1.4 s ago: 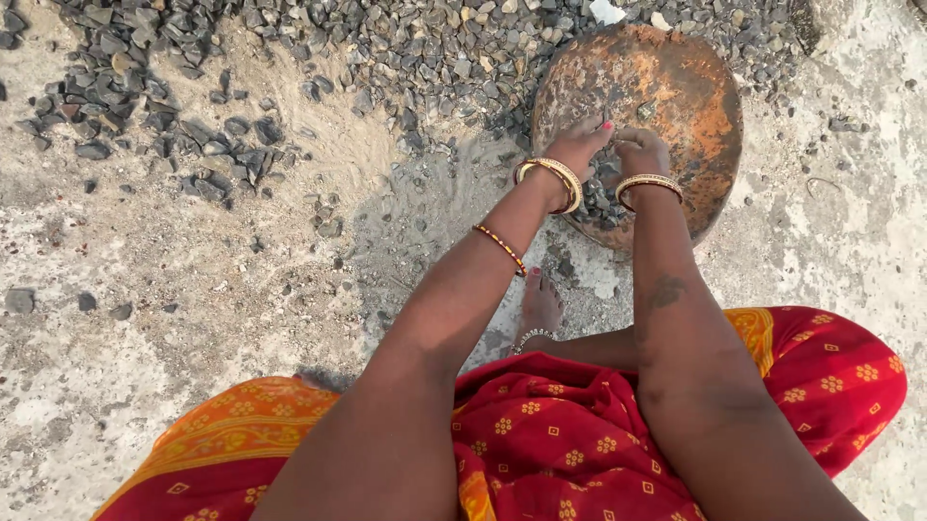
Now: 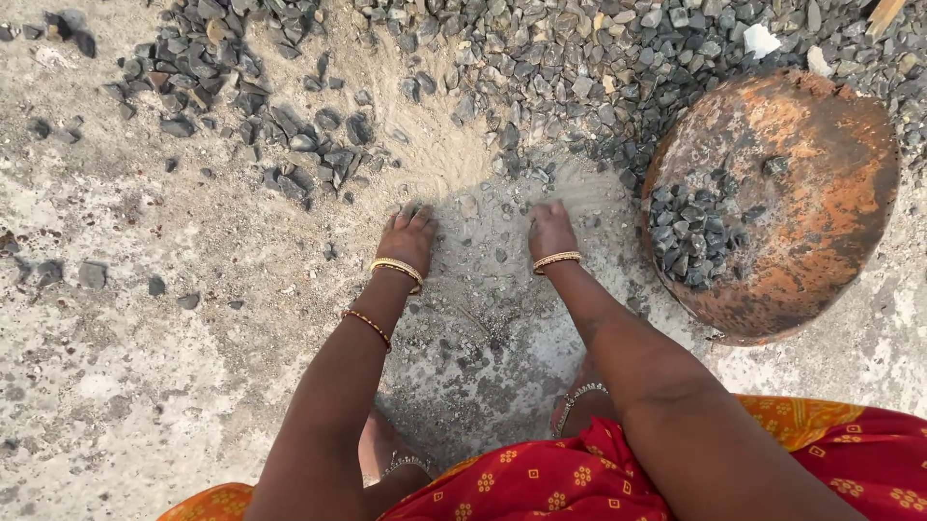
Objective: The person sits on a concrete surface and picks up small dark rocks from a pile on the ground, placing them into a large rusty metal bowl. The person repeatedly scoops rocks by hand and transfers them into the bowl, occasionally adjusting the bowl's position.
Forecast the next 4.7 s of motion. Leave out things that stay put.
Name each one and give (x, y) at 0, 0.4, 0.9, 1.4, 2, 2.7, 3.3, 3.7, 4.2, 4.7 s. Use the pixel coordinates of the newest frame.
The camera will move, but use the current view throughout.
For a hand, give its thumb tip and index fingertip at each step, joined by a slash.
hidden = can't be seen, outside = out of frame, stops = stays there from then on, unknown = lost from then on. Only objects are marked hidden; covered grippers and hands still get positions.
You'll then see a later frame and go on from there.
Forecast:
handful of small dark rocks: hidden hidden hidden hidden hidden hidden hidden hidden (430, 246) (397, 261)
a few small dark rocks: hidden (541, 196) (511, 222) (519, 200) (482, 236) (486, 251) (481, 265) (479, 274) (475, 285) (513, 241)
left hand: (423, 238)/(433, 216) (419, 226)/(423, 221) (434, 238)/(428, 221) (424, 233)/(427, 227) (432, 247)/(435, 235) (409, 255)/(414, 244) (420, 278)/(416, 243) (408, 268)/(408, 261) (420, 233)/(430, 226) (443, 260)/(457, 242)
right hand: (542, 223)/(536, 208) (543, 187)/(543, 177) (506, 227)/(508, 210) (508, 192)/(509, 184) (484, 240)/(482, 229) (486, 261)/(492, 248) (489, 279)/(491, 254) (516, 248)/(512, 242) (472, 293)/(476, 267) (502, 256)/(500, 242)

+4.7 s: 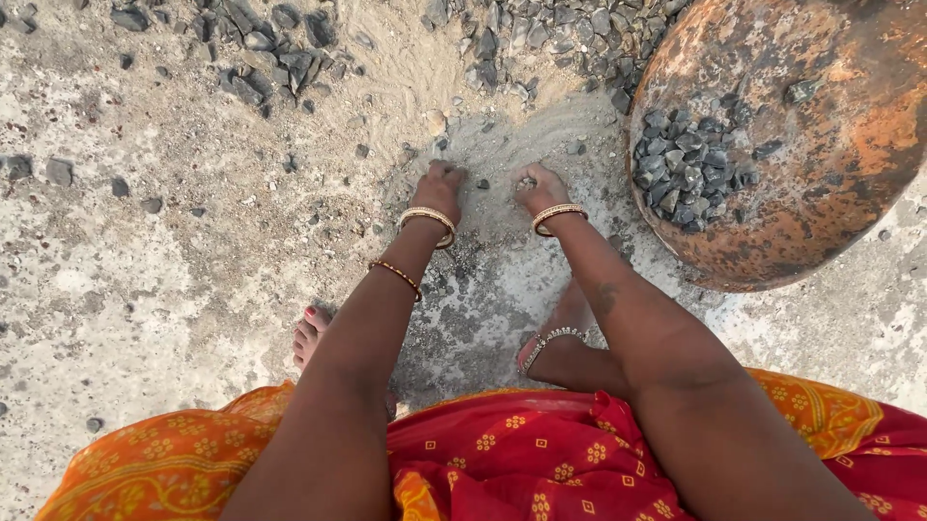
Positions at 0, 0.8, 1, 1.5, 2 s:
handful of small dark rocks: (399, 195) (347, 216) (332, 211) (486, 202) (734, 176)
a few small dark rocks: (526, 182) (464, 210) (448, 217) hidden hidden
left hand: (450, 197)/(465, 179) (347, 209)/(349, 201) (334, 194)/(340, 188) (466, 165)/(503, 178) (582, 168)/(562, 150)
right hand: (513, 198)/(512, 182) (467, 202)/(464, 197) (440, 197)/(433, 194) (512, 177)/(504, 184) (745, 156)/(741, 143)

